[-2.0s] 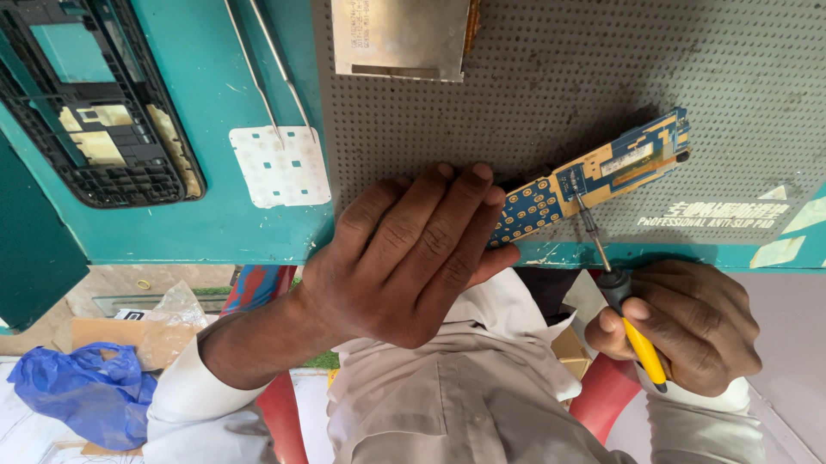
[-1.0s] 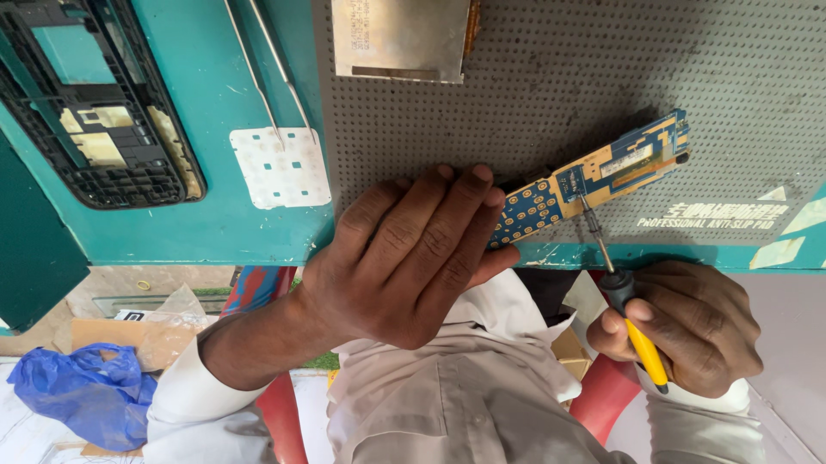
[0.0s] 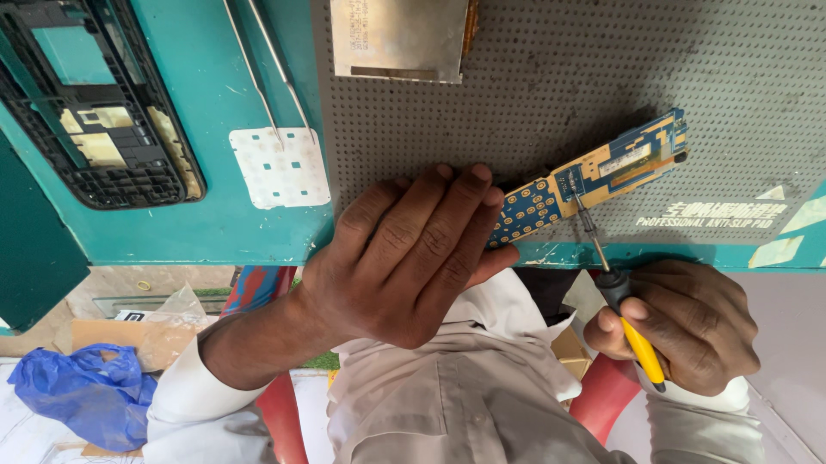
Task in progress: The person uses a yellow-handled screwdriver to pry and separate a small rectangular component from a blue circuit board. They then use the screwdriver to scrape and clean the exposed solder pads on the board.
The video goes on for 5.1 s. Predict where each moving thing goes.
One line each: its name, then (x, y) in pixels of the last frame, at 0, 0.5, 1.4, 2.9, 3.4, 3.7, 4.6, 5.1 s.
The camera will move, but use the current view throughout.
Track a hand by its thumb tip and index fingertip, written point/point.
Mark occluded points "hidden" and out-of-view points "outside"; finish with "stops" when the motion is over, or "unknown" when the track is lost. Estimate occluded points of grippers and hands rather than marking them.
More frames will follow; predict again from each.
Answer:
yellow-handled screwdriver-like tool: (614, 287) (615, 289) (617, 288) (628, 287) (707, 333) (670, 248) (655, 241) (660, 234)
left hand: (502, 242)/(474, 190) (503, 242)/(474, 190) (503, 242)/(474, 190) (502, 241)/(473, 189) (499, 253)/(474, 195) (503, 261)/(475, 210) (522, 275)/(500, 220) (535, 278)/(514, 223)
right hand: (608, 302)/(627, 297) (609, 303)/(629, 301) (612, 301)/(629, 298) (619, 303)/(646, 298) (674, 306)/(663, 339) (594, 266)/(627, 273) (585, 250)/(608, 262) (593, 253)/(608, 266)

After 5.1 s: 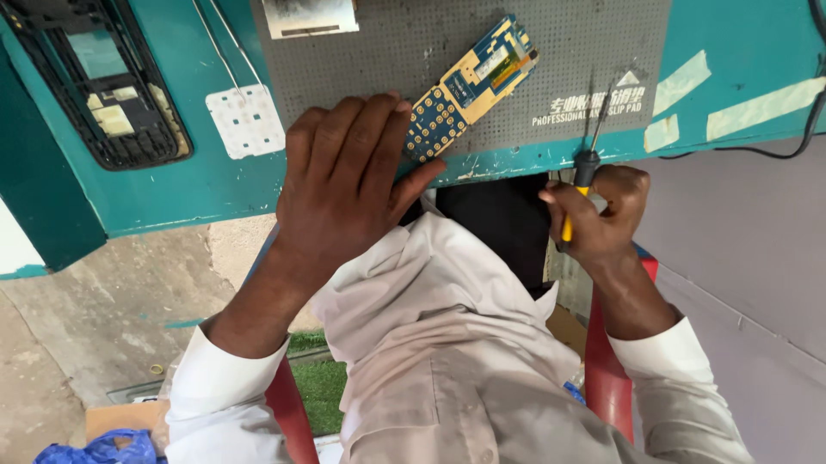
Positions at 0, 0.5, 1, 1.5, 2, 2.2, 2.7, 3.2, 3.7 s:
yellow-handled screwdriver-like tool: (586, 166) (608, 164) (560, 191) stops
left hand: (457, 151)/(416, 83) (446, 164)/(408, 105) (444, 160)/(410, 108) (444, 158)/(416, 107) (442, 158)/(410, 116) stops
right hand: (544, 202)/(555, 203) (590, 210)/(617, 171) (554, 208)/(574, 189) (548, 205)/(563, 189) stops

